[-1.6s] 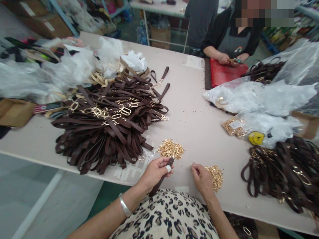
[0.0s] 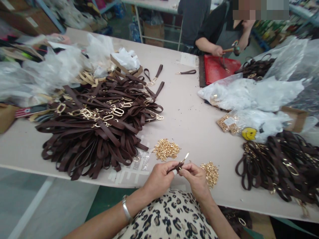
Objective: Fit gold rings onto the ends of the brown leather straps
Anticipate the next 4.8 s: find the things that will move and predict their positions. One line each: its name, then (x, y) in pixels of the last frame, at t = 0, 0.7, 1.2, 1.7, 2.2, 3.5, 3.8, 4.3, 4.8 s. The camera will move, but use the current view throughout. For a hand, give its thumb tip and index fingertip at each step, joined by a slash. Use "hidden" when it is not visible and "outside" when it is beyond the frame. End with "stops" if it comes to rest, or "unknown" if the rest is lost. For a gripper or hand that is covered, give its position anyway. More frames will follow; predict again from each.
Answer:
brown leather strap with gold clasp: (176, 167) (163, 173) (164, 177) (176, 164) (177, 164) (155, 177) (157, 175) (168, 173) (173, 173)
left hand: (174, 174)/(185, 167) (169, 163)/(172, 158) (175, 169)/(176, 162) (180, 170)/(181, 163) (176, 171)/(183, 164) (163, 169)/(165, 162) (166, 166)/(168, 160) (175, 165)/(179, 157) (182, 164)/(184, 155)
right hand: (180, 170)/(181, 171) (200, 170)/(198, 166) (198, 170)/(195, 169) (183, 166)/(184, 165) (182, 166)/(185, 162) (179, 163)/(174, 157) (177, 160)/(177, 156) (179, 161)/(177, 157) (183, 160)/(182, 158)

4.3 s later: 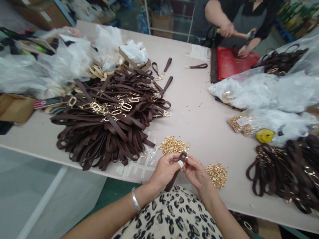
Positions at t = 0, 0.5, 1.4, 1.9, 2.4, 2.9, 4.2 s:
brown leather strap with gold clasp: (176, 172) (181, 172) (193, 171) (198, 174) (201, 176) (198, 172) (195, 168)
left hand: (184, 165)/(188, 156) (191, 164)/(194, 155) (202, 163)/(204, 158) (208, 166)/(208, 161) (211, 168)/(213, 163) (206, 165)/(208, 160) (202, 160)/(206, 156)
right hand: (187, 160)/(185, 156) (192, 160)/(191, 157) (203, 159)/(201, 156) (208, 161)/(207, 160) (212, 162)/(210, 160) (209, 159)/(205, 158) (203, 157)/(200, 154)

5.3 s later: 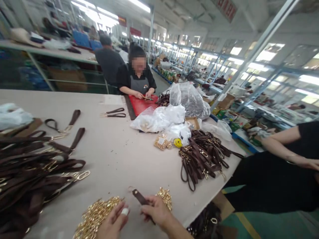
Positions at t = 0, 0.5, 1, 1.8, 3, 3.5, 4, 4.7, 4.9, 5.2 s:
left hand: (123, 211)/(122, 206) outside outside outside outside outside outside outside outside outside

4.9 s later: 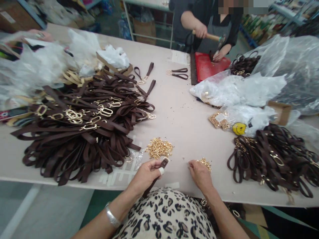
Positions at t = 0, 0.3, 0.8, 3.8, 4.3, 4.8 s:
brown leather strap with gold clasp: (158, 173) (163, 168) (166, 166) hidden hidden hidden
brown leather strap with gold clasp: hidden hidden hidden hidden (88, 131) (121, 153)
left hand: (165, 171)/(167, 164) (168, 172)/(170, 165) (168, 172)/(172, 165) (89, 125)/(91, 124) (89, 119)/(90, 118) (132, 132)/(133, 126)
right hand: (192, 167)/(190, 165) (191, 166)/(189, 165) (183, 165)/(183, 162) (196, 157)/(196, 155) (169, 164)/(165, 159) (168, 161)/(165, 158)

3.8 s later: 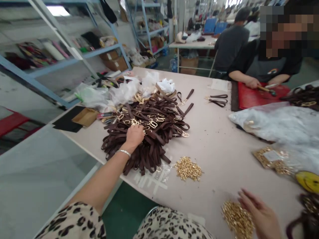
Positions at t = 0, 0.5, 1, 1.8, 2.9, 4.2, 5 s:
brown leather strap with gold clasp: hidden (142, 136) (163, 160) (172, 183) (189, 184) (193, 191) (182, 198)
left hand: (144, 132)/(145, 131) (146, 127)/(145, 127) (174, 145)/(175, 140) (181, 175)/(183, 169) (192, 189)/(196, 181) (193, 196)/(200, 187) (192, 193)/(194, 186)
right hand: (234, 196)/(234, 193) (197, 189)/(193, 182) (196, 186)/(194, 181) (212, 190)/(210, 187) (213, 191)/(211, 193) (201, 193)/(205, 192) (226, 213)/(223, 210)

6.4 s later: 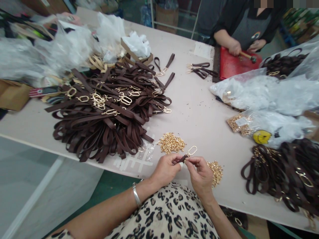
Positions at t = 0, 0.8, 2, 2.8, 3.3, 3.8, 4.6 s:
brown leather strap with gold clasp: hidden hidden hidden (102, 123) (144, 156) (157, 186) (173, 162)
left hand: (181, 167)/(188, 160) (185, 164)/(185, 164) (107, 116)/(107, 113) (100, 112)/(104, 111) (141, 131)/(143, 128) (173, 170)/(176, 162) (173, 169)/(181, 163)
right hand: (188, 162)/(188, 160) (188, 165)/(184, 164) (212, 162)/(212, 159) (188, 161)/(188, 160) (188, 158)/(187, 157) (186, 162)/(186, 160) (179, 164)/(178, 163)

